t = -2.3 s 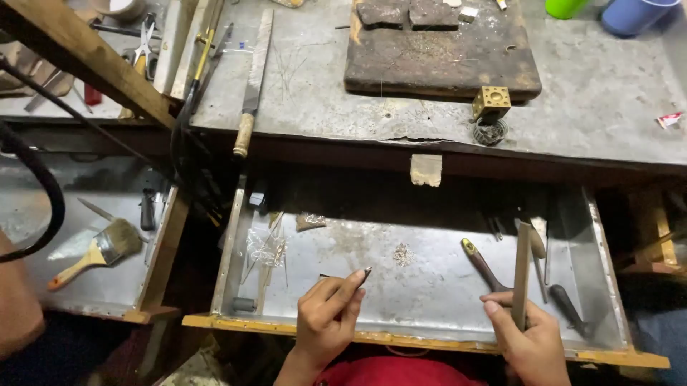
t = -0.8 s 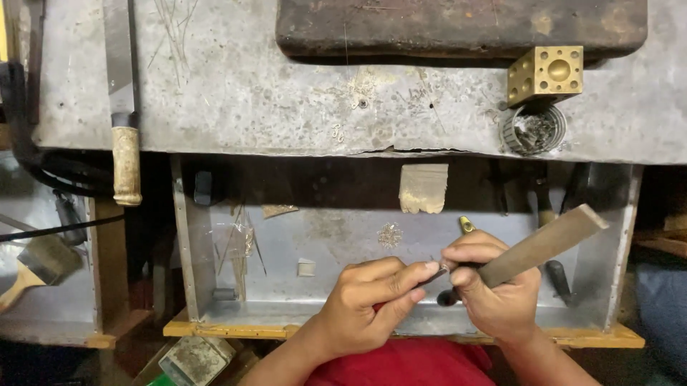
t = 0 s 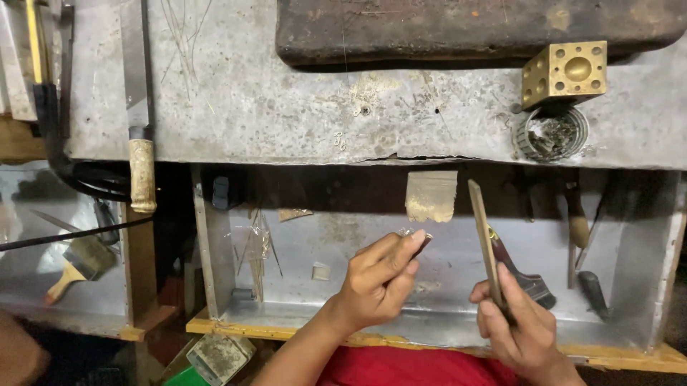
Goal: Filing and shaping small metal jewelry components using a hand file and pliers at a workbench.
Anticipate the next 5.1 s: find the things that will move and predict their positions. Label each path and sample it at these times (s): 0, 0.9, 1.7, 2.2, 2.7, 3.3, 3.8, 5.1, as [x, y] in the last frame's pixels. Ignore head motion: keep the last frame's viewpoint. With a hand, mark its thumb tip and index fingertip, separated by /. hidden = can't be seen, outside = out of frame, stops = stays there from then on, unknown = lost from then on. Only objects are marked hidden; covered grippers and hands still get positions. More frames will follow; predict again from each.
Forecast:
flat hand file with dark handle: [491, 266] [455, 246] [430, 225] [466, 279] [470, 278] [479, 262] [412, 222] [428, 225]
red-handled pliers: [408, 255] [392, 226] [391, 223] [390, 225] [391, 224] [392, 225] [385, 227] [390, 221]
left hand: [411, 261]/[420, 236] [415, 226]/[427, 228] [412, 224]/[422, 230] [413, 223]/[423, 230] [414, 225]/[424, 227] [411, 220]/[424, 228] [415, 219]/[419, 220] [414, 215]/[421, 228]
right hand: [488, 304]/[503, 269] [481, 289]/[475, 255] [463, 272]/[451, 236] [489, 320]/[491, 286] [494, 318]/[491, 282] [499, 309]/[496, 269] [443, 266]/[434, 232] [456, 265]/[442, 234]

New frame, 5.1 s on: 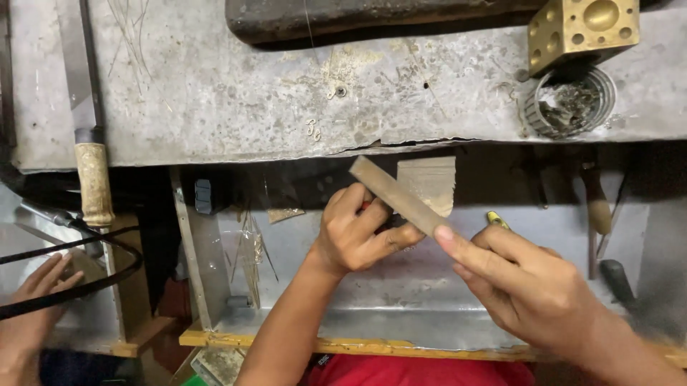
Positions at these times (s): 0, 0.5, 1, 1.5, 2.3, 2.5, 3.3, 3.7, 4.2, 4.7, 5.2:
flat hand file with dark handle: [427, 222] [463, 254] [490, 283] [569, 203] [530, 215] [493, 248] [486, 259] [441, 225] [475, 270] [499, 290] [495, 261]
red-handled pliers: [383, 220] [386, 219] [385, 219] [385, 230] [425, 264] [389, 234] [386, 225] stops
tiny metal jewelry piece: hidden hidden [433, 221] [432, 219] [454, 249] [431, 219] [434, 219] [435, 218] [438, 218] stops
left hand: [411, 212]/[419, 227] [413, 219]/[428, 224] [407, 210]/[427, 223] [399, 232]/[424, 220] [426, 266]/[445, 244] [400, 231]/[422, 222] [415, 218]/[429, 224] [401, 216]/[429, 219] [406, 210]/[434, 221] [410, 203]/[433, 228] [408, 209]/[435, 226]
right hand: [462, 266]/[444, 232] [485, 299]/[479, 257] [519, 324]/[508, 283] [472, 254]/[480, 223] [473, 259]/[468, 218] [509, 288]/[502, 227] [508, 303]/[496, 262] [462, 264]/[453, 228] [489, 304]/[481, 266] [522, 331]/[507, 288] [515, 300]/[508, 257]

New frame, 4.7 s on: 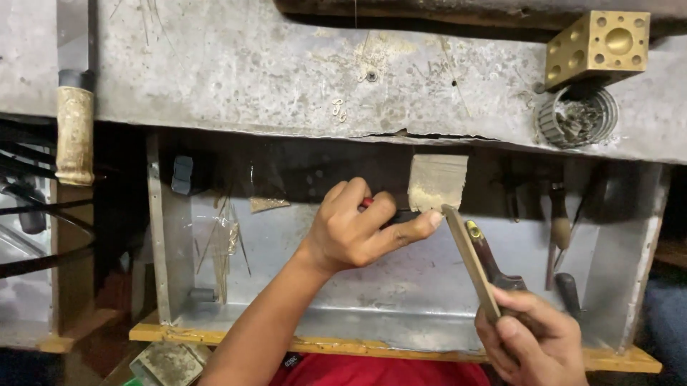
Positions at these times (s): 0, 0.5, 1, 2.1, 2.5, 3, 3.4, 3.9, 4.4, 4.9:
flat hand file with dark handle: [483, 288] [486, 259] [449, 220] [557, 237] [552, 238] [487, 280] [476, 261] [492, 285] [495, 266] [488, 243]
red-handled pliers: [389, 212] [388, 214] [390, 216] [418, 287] [417, 294] [388, 228] [387, 221] stops
tiny metal jewelry piece: [442, 213] [445, 214] hidden [473, 266] [471, 275] [445, 215] stops
left hand: [408, 199]/[437, 222] [409, 204]/[440, 219] [405, 205]/[441, 210] [440, 294]/[462, 263] [437, 300]/[463, 271] [395, 221]/[440, 218] [410, 215]/[449, 215] [406, 211]/[451, 214] [428, 213]/[448, 212] [399, 211]/[448, 211]
right hand: [503, 327]/[491, 287] [502, 297]/[497, 256] [466, 258]/[466, 222] [484, 270]/[478, 259] [475, 275]/[474, 267] [505, 313]/[488, 271] [487, 297]/[485, 255] [503, 318]/[498, 282] [504, 299]/[505, 265] [498, 274]/[499, 239]

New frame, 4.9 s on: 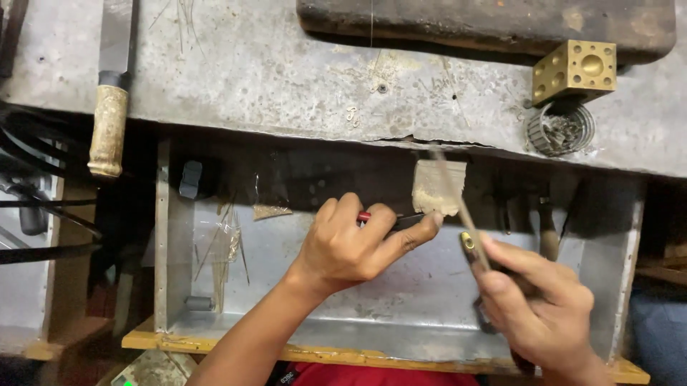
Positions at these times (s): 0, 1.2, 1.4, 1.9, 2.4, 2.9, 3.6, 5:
flat hand file with dark handle: [480, 247] [539, 231] [535, 230] [491, 268] [480, 289] [473, 239] [456, 230] [527, 264]
red-handled pliers: [386, 221] [415, 292] [418, 288] [394, 235] [392, 220] [393, 220] [391, 220] [286, 240]
tiny metal jewelry piece: [441, 214] [469, 269] [468, 266] [442, 218] [446, 219] [447, 218] hidden hidden
left hand: [399, 211]/[444, 210] [438, 295]/[460, 265] [437, 291]/[456, 264] [392, 226]/[437, 223] [422, 220]/[444, 220] [418, 219]/[447, 219] [411, 219]/[439, 215] [289, 258]/[307, 229]
right hand: [490, 275]/[490, 242] [480, 267]/[479, 260] [474, 263]/[473, 259] [504, 301]/[501, 245] [500, 326]/[489, 294] [490, 277]/[490, 242] [470, 263]/[470, 237] [510, 263]/[511, 232]

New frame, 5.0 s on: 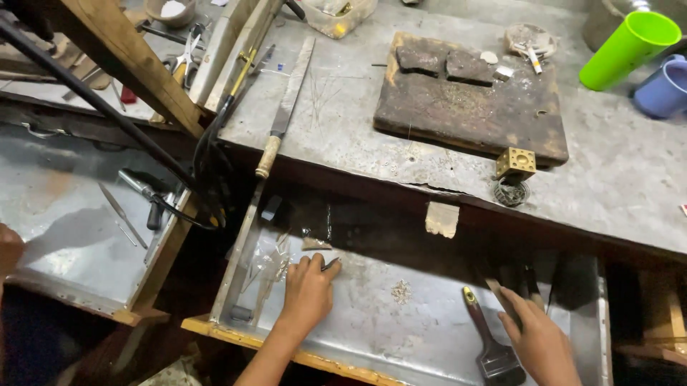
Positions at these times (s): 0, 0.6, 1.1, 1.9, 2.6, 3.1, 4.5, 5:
flat hand file with dark handle: [513, 313] [497, 311] [505, 315] hidden hidden [499, 311] stops
red-handled pliers: [319, 272] [308, 276] [310, 287] stops
dark paintbrush with yellow-tipped handle: [488, 341] [488, 341] [494, 317] [507, 257] [474, 246] [408, 327] [468, 218] [468, 218]
left hand: [319, 285]/[337, 264] [337, 276]/[336, 278] [364, 280]/[355, 288] [343, 304]/[346, 281] [289, 315]/[288, 300] [352, 300]/[393, 306] [272, 116]/[261, 84] outside
right hand: [501, 316]/[501, 291] [476, 338]/[485, 313] [498, 309]/[507, 304] [474, 261]/[497, 253] [450, 251]/[450, 242] [391, 340]/[390, 326] unknown

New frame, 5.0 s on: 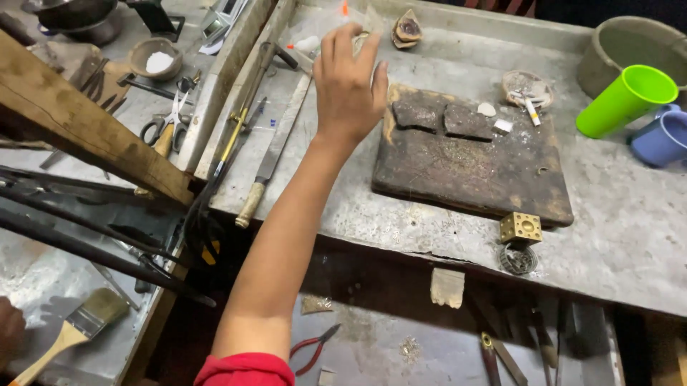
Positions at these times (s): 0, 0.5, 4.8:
left hand: [380, 66]/[376, 42] [354, 48]/[332, 13] [511, 184]/[543, 165]

